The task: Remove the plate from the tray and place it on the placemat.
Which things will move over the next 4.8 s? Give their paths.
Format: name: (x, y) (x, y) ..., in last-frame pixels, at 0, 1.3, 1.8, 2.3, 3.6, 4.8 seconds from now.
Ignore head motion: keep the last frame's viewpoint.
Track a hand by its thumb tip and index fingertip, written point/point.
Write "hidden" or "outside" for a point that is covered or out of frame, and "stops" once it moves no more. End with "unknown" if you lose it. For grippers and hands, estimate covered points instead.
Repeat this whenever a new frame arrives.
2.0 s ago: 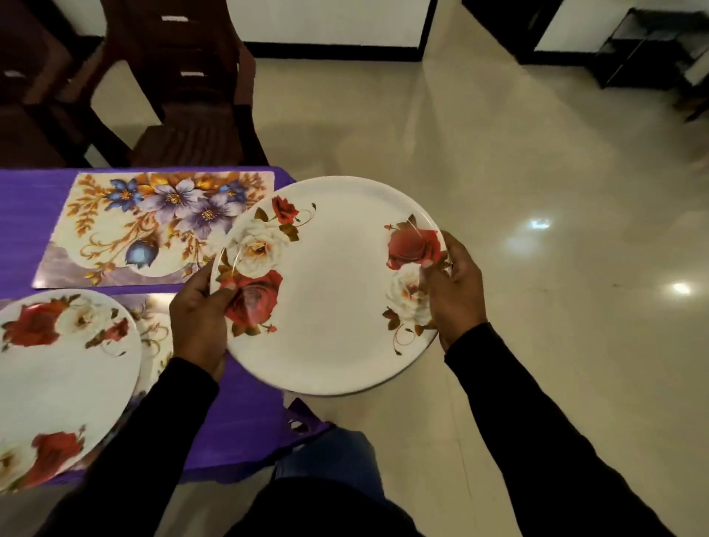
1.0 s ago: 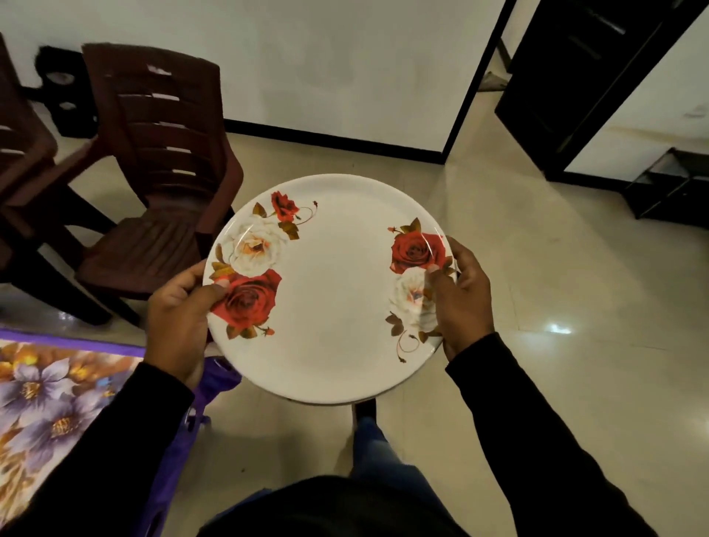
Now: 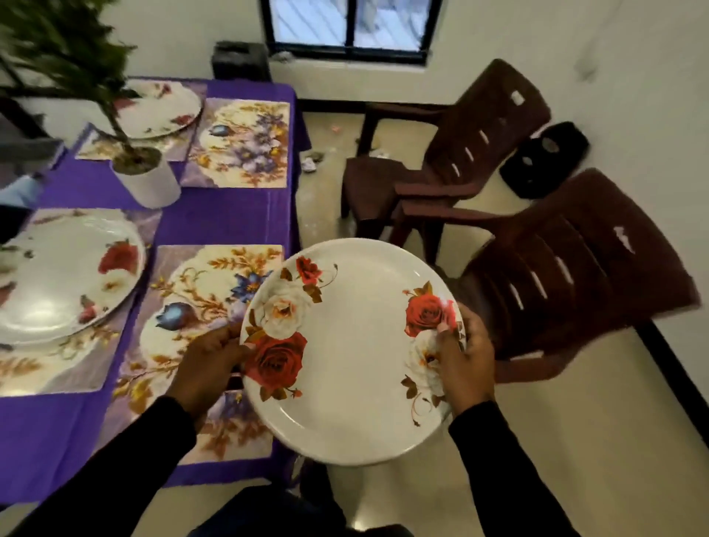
white plate with rose pattern: (352, 350) (201, 340) (202, 341) (204, 344) (191, 315) (250, 161)
left hand: (253, 346)/(265, 331) (185, 415)/(172, 425) (193, 419)/(186, 439) (191, 421)/(183, 439) (185, 394)/(177, 407) (256, 201)/(241, 197)
right hand: (443, 321)/(446, 303) (209, 275)/(214, 276) (211, 279)/(194, 278) (210, 279)/(202, 279) (181, 248)/(189, 244) (243, 125)/(243, 130)

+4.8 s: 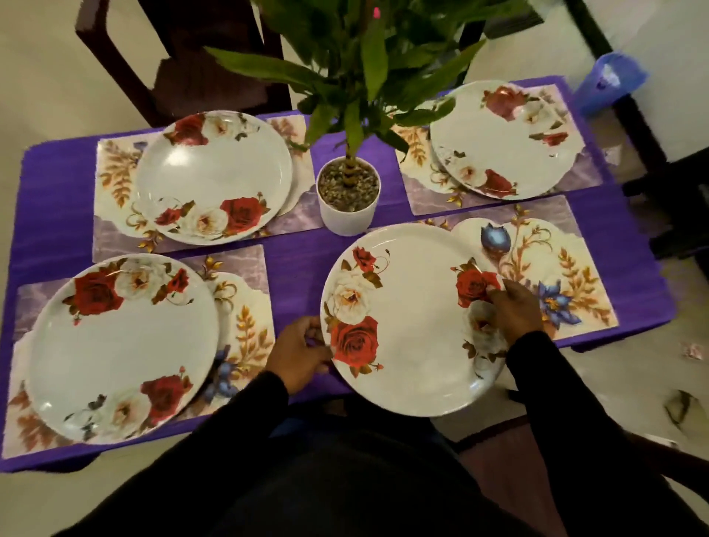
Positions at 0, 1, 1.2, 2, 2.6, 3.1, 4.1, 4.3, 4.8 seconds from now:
white plate with rose pattern: (413, 319) (470, 279) (474, 282) (472, 282) (468, 282) (468, 280) (463, 281) stops
left hand: (334, 351)/(331, 330) (407, 298)/(397, 289) (405, 298)/(397, 296) (399, 291)/(401, 294) (396, 296)/(399, 296) (398, 293)/(398, 295) (398, 289)/(388, 294) (400, 290)/(388, 296) (406, 277)/(381, 281)
right hand: (489, 285)/(486, 283) (550, 266)/(545, 265) (563, 263)/(561, 258) (554, 257)/(555, 253) (548, 256)/(548, 253) (550, 254)/(548, 252) (546, 268)/(545, 262) (546, 269)/(542, 263) (558, 246)/(564, 236)

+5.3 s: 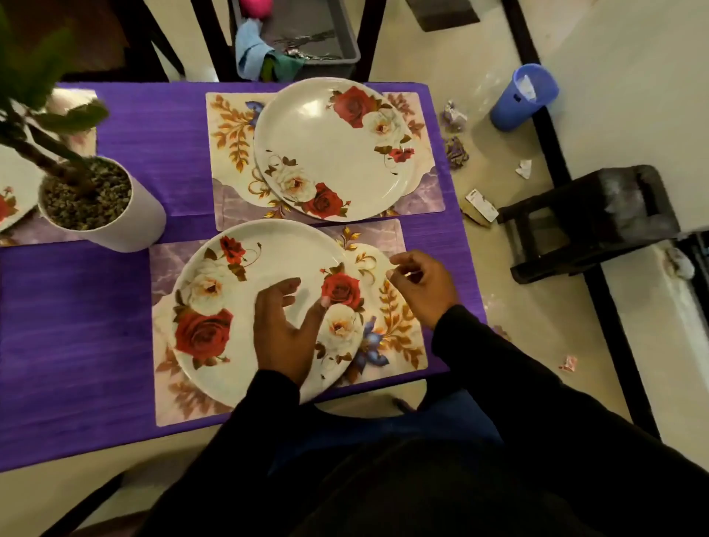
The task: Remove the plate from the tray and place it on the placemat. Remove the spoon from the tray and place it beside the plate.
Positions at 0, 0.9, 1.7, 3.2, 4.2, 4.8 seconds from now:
steel spoon: hidden hidden hidden (302, 21) (296, 40) (298, 36)
steel spoon: hidden hidden hidden (315, 26) hidden (303, 52)
left hand: (321, 299)/(297, 281) (614, 231)/(601, 221) (563, 45)/(551, 43) (327, 30)/(330, 25) (308, 58)/(310, 66) (307, 52)/(310, 51)
right hand: (389, 271)/(391, 262) (650, 209)/(653, 214) outside/(588, 19) (315, 15)/(318, 15) (303, 50)/(300, 55) (307, 46)/(305, 50)

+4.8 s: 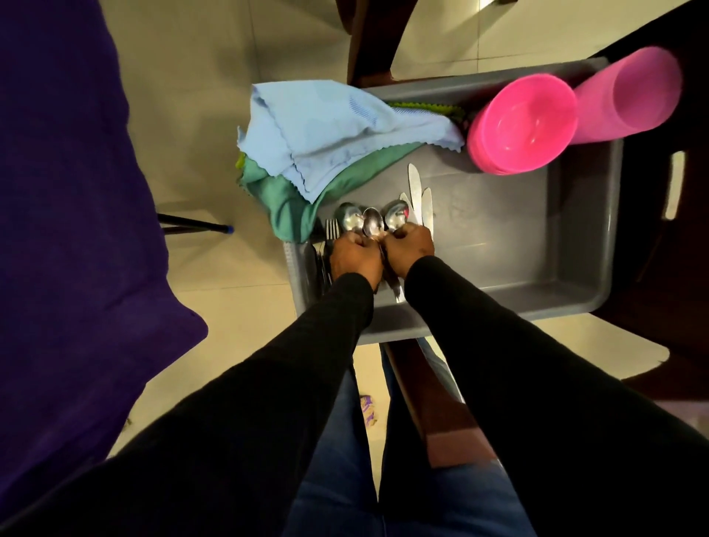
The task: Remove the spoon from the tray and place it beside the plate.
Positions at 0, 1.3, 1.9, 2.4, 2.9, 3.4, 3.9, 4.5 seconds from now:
steel spoon: (395, 224) hidden hidden hidden outside hidden outside outside
steel spoon: (374, 230) (443, 328) (380, 436) outside outside outside outside outside

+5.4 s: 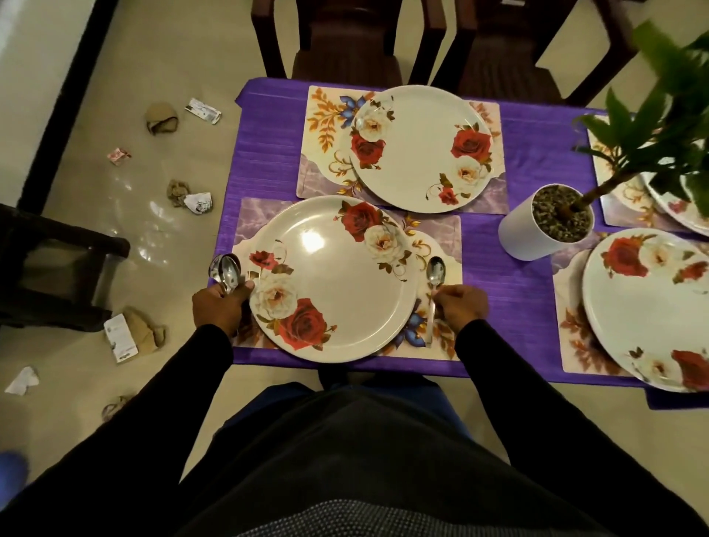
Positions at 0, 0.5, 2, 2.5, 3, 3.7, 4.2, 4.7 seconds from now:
steel spoon: (230, 281) (231, 281) (476, 305) (636, 305) outside outside outside outside
steel spoon: hidden hidden hidden hidden (610, 294) (579, 321) stops
steel spoon: hidden hidden hidden (598, 288) (604, 277) (574, 306) (576, 302) (578, 298)
left hand: (252, 283)/(242, 286) (251, 282)/(243, 285) (490, 314)/(480, 314) (599, 306)/(615, 324) (617, 286)/(615, 310) (597, 314)/(585, 337) stops
right hand: (436, 291)/(435, 290) (434, 285)/(431, 283) (490, 289)/(487, 293) (630, 307)/(640, 307) outside outside outside outside

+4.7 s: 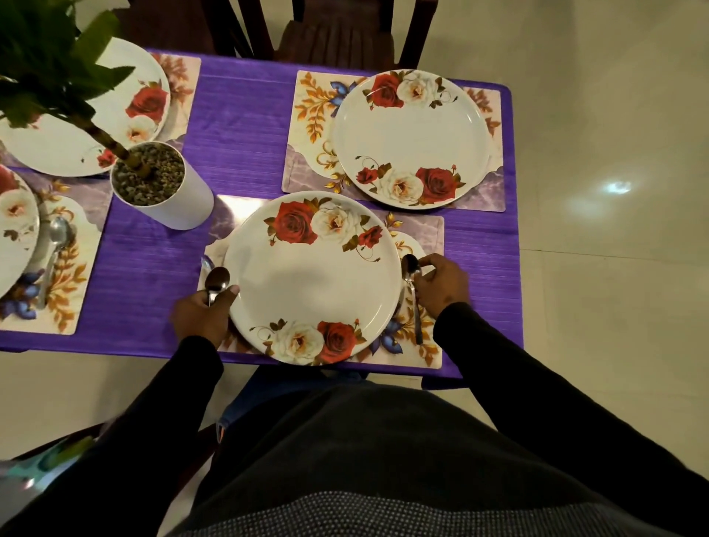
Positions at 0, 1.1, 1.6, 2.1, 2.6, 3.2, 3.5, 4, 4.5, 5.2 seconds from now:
steel spoon: (214, 292) (209, 293) (209, 293) (200, 301) (286, 282) (467, 280) (591, 262) outside outside outside
steel spoon: (206, 269) (203, 271) (203, 271) (193, 278) (284, 256) (459, 265) (551, 239) (670, 227) (665, 89) outside
left hand: (236, 285)/(230, 308) (236, 284)/(227, 305) (236, 285)/(228, 305) (232, 289)/(222, 314) (308, 288)/(294, 303) (450, 271)/(452, 297) (541, 247)/(562, 261) (689, 232)/(687, 252) (696, 91)/(680, 108) outside
right hand: (418, 273)/(419, 262) (414, 272)/(418, 256) (412, 269)/(416, 255) (418, 268)/(437, 248) (374, 256)/(377, 273) (465, 276)/(459, 278) (614, 241)/(602, 246) outside/(695, 223) outside outside

